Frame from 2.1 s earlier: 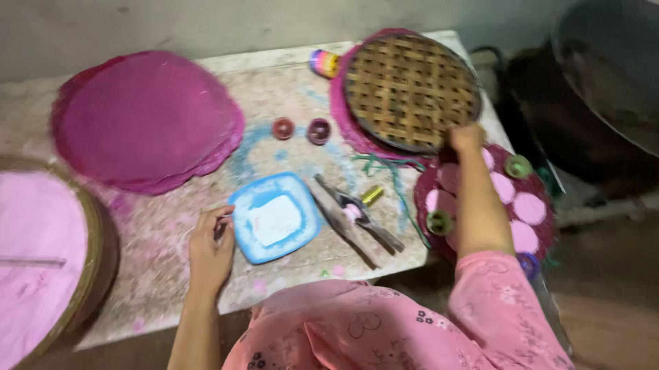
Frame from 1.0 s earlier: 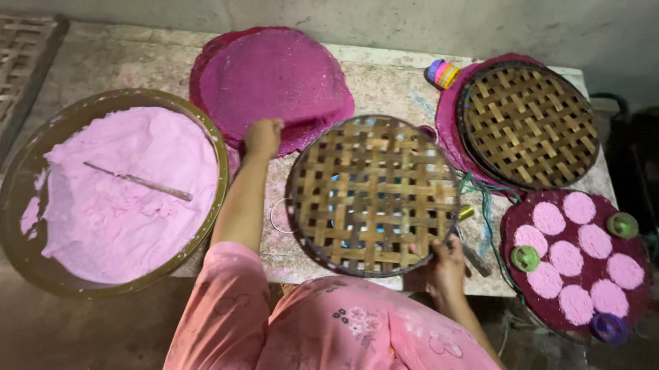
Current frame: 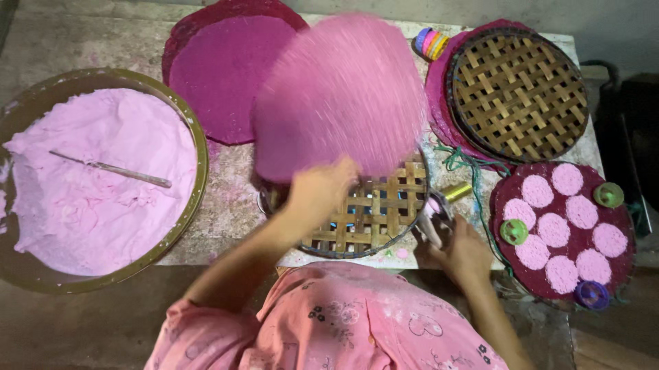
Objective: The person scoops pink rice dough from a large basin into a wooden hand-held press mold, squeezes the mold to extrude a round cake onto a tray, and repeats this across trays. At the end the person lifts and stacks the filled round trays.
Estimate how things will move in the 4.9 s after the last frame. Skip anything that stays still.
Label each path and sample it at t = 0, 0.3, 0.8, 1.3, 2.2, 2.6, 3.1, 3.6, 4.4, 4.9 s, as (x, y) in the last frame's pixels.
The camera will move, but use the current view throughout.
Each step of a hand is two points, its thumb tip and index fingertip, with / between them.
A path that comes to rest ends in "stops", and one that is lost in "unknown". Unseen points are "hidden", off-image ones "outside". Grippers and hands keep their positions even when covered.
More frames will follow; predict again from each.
round woven bamboo tray: (348, 185) (348, 185) (346, 176) (343, 168) stops
round purple mesh liner: (340, 101) (348, 167) stops
wooden dough press with brass cylinder: (437, 209) (475, 221) (500, 192) (474, 149) (308, 174) (295, 179) (287, 171) (291, 166) (372, 146) (344, 178)
thin white ring mold: (269, 202) (269, 202) (269, 202) (246, 197) (292, 196) (292, 196) (292, 196) (292, 196) (298, 194) (303, 140)
left hand: (339, 170)/(343, 166) (355, 243)/(353, 228) (306, 201)/(276, 187) (258, 212)/(255, 207) (204, 131)/(233, 138) (199, 140)/(225, 149) (187, 125)/(215, 140) (204, 123)/(227, 136) (303, 218)/(286, 161) (322, 221)/(327, 152)
right hand: (428, 246)/(459, 210) (485, 268)/(514, 231) (508, 249)/(514, 225) (472, 216)/(458, 182) (350, 172)/(367, 202) (328, 181)/(349, 203) (314, 179)/(331, 188) (322, 171)/(338, 182) (402, 189)/(380, 182) (364, 222)/(377, 203)

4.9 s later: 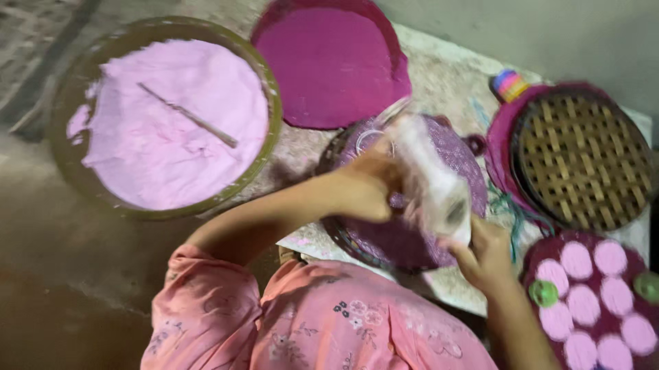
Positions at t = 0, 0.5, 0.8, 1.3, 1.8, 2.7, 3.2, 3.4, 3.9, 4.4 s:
wooden dough press with brass cylinder: (430, 195) (274, 295) (141, 222) (2, 146) (3, 141) (20, 134) outside (61, 129) (63, 129) (60, 107)
long metal knife: (187, 114) (187, 114) (187, 114) (169, 99) (135, 101) (134, 115) (161, 107) (168, 109) (163, 106) (186, 110)
left hand: (398, 231)/(426, 166) (259, 271)/(279, 255) (105, 249)/(139, 223) (50, 168)/(42, 160) (44, 158)/(33, 144) (61, 143)/(54, 136) (18, 132)/outside (80, 141)/(36, 109) (93, 138)/(73, 110) (94, 122)/(46, 88)
right hand: (440, 243)/(451, 228) (308, 285)/(331, 263) (266, 183)/(260, 165) (170, 118)/(178, 104) (128, 116)/(126, 106) (130, 129)/(112, 123) (160, 111)/(142, 108) (157, 105)/(146, 106) (176, 113)/(165, 99) (188, 137)/(176, 116)

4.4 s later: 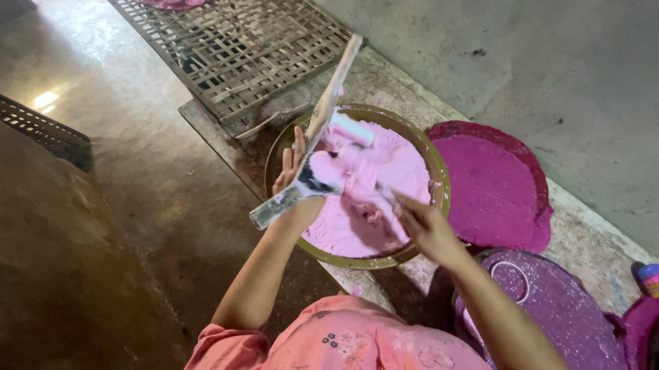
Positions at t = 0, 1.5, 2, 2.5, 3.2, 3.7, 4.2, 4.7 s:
wooden dough press with brass cylinder: (317, 159) (336, 193) (325, 172) (320, 159) (322, 152) (271, 134) (467, 276) (556, 368)
long metal knife: (376, 187) (377, 207) (351, 172) (351, 193) (381, 162) (367, 183) (355, 166) (355, 166)
left hand: (328, 177)/(320, 146) (339, 199)/(336, 169) (323, 180)/(311, 145) (321, 172)/(311, 141) (330, 190)/(330, 168) (303, 163)/(301, 154) (432, 304)/(437, 272) outside
right hand: (391, 218)/(384, 195) (409, 224)/(401, 213) (379, 213)/(371, 178) (375, 221)/(368, 194) (393, 188)/(388, 163) (377, 207)/(372, 183) (563, 269)/(569, 190) outside

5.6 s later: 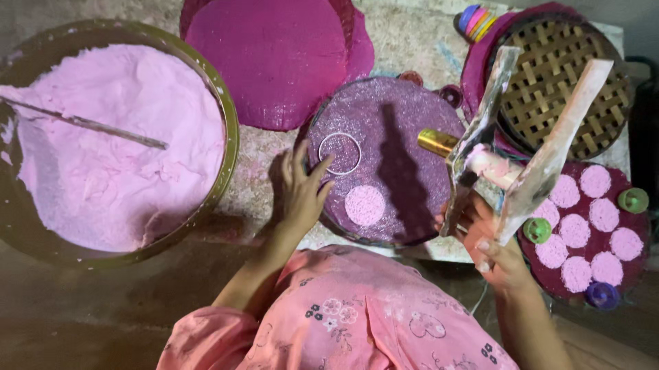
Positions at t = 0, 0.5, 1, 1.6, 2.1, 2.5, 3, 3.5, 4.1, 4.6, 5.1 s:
wooden dough press with brass cylinder: (494, 164) (444, 169) (381, 167) (342, 139) (353, 127) (351, 141) (355, 132) (420, 143) (476, 167) (482, 171) (468, 165)
thin white ring mold: (340, 154) (340, 168) (335, 166) (335, 166) (335, 166) (335, 166) (335, 166) (340, 168) (339, 169) (357, 123) (342, 157)
left hand: (331, 179)/(326, 156) (343, 182)/(334, 153) (295, 112)/(319, 91) (252, 79)/(269, 75) (270, 57)/(289, 62) (272, 74)/(288, 77) (280, 64)/(295, 68) (345, 182)/(357, 144) (343, 194)/(342, 135) (334, 124)/(323, 83) (332, 182)/(338, 177)
right hand: (481, 244)/(458, 188) (458, 243)/(427, 198) (451, 184)/(419, 199) (386, 152)/(384, 190) (386, 146)/(397, 175) (387, 156)/(392, 188) (387, 152)/(388, 167) (458, 197)/(419, 180) (502, 221)/(458, 196) (508, 229)/(462, 204) (494, 219)/(448, 199)

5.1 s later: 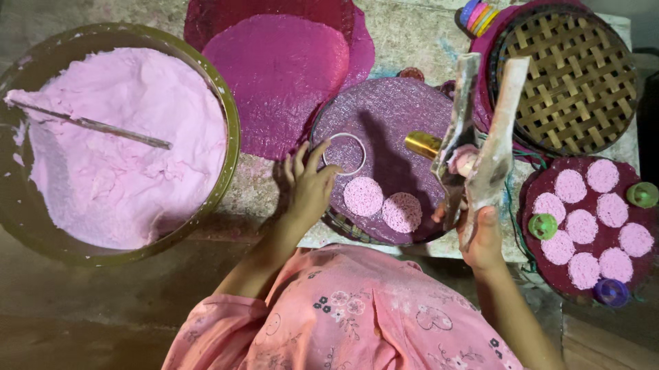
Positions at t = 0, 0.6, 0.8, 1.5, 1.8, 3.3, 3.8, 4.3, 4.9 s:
wooden dough press with brass cylinder: (468, 159) (367, 143) (345, 139) (343, 135) (355, 137) (448, 152) (313, 308) (114, 246) outside
long metal knife: (91, 123) (91, 123) (91, 123) (91, 123) (91, 123) (91, 123) (91, 123) (91, 123) (43, 103)
left hand: (334, 178)/(340, 173) (263, 77)/(292, 92) (239, 77)/(268, 93) (248, 66)/(270, 88) (269, 78)/(286, 94) (408, 195)/(437, 116) (295, 285)/(320, 256) (70, 284)/(114, 238) outside/(8, 214)
right hand: (495, 213)/(450, 194) (404, 150)/(406, 185) (379, 152)/(389, 175) (370, 150)/(377, 157) (382, 147)/(395, 165) (451, 208)/(457, 199) (362, 321)/(369, 273) (207, 137)/(177, 147) (27, 125)/(34, 108)

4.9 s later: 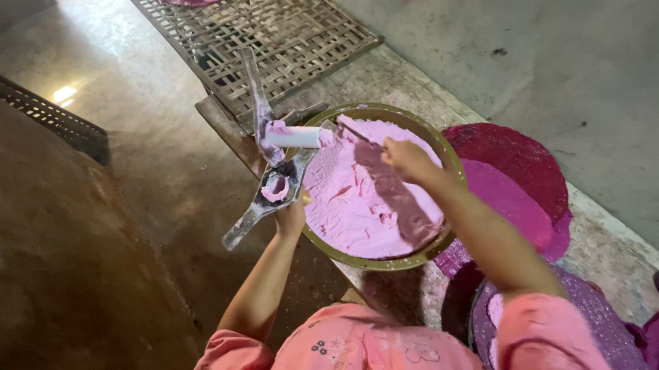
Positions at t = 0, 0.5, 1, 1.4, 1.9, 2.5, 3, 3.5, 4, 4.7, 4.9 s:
wooden dough press with brass cylinder: (278, 170) (277, 168) (264, 153) (373, 201) (363, 171) (373, 180) (370, 202) (355, 189) (371, 197) (383, 195) (392, 203)
long metal knife: (369, 141) (353, 138) (375, 172) (383, 194) (392, 219) (432, 215) (426, 222) (430, 201) (425, 215) (423, 212) hidden
left hand: (300, 178)/(304, 182) (300, 176)/(301, 177) (282, 156)/(269, 145) (376, 217)/(365, 181) (367, 184)/(360, 157) (374, 190)/(366, 161) (389, 223)/(382, 182) (381, 208)/(375, 200) (386, 215)/(389, 181) (382, 204)/(388, 182) (388, 210)/(394, 181)
right hand: (373, 153)/(379, 146) (362, 142)/(361, 142) (394, 186)/(385, 173) (415, 230)/(409, 221) (410, 242)/(404, 216) (457, 234)/(446, 219) (495, 250)/(484, 237) (510, 240)/(496, 230) (494, 242)/(487, 232) (485, 238)/(478, 228) (432, 235)/(426, 223)

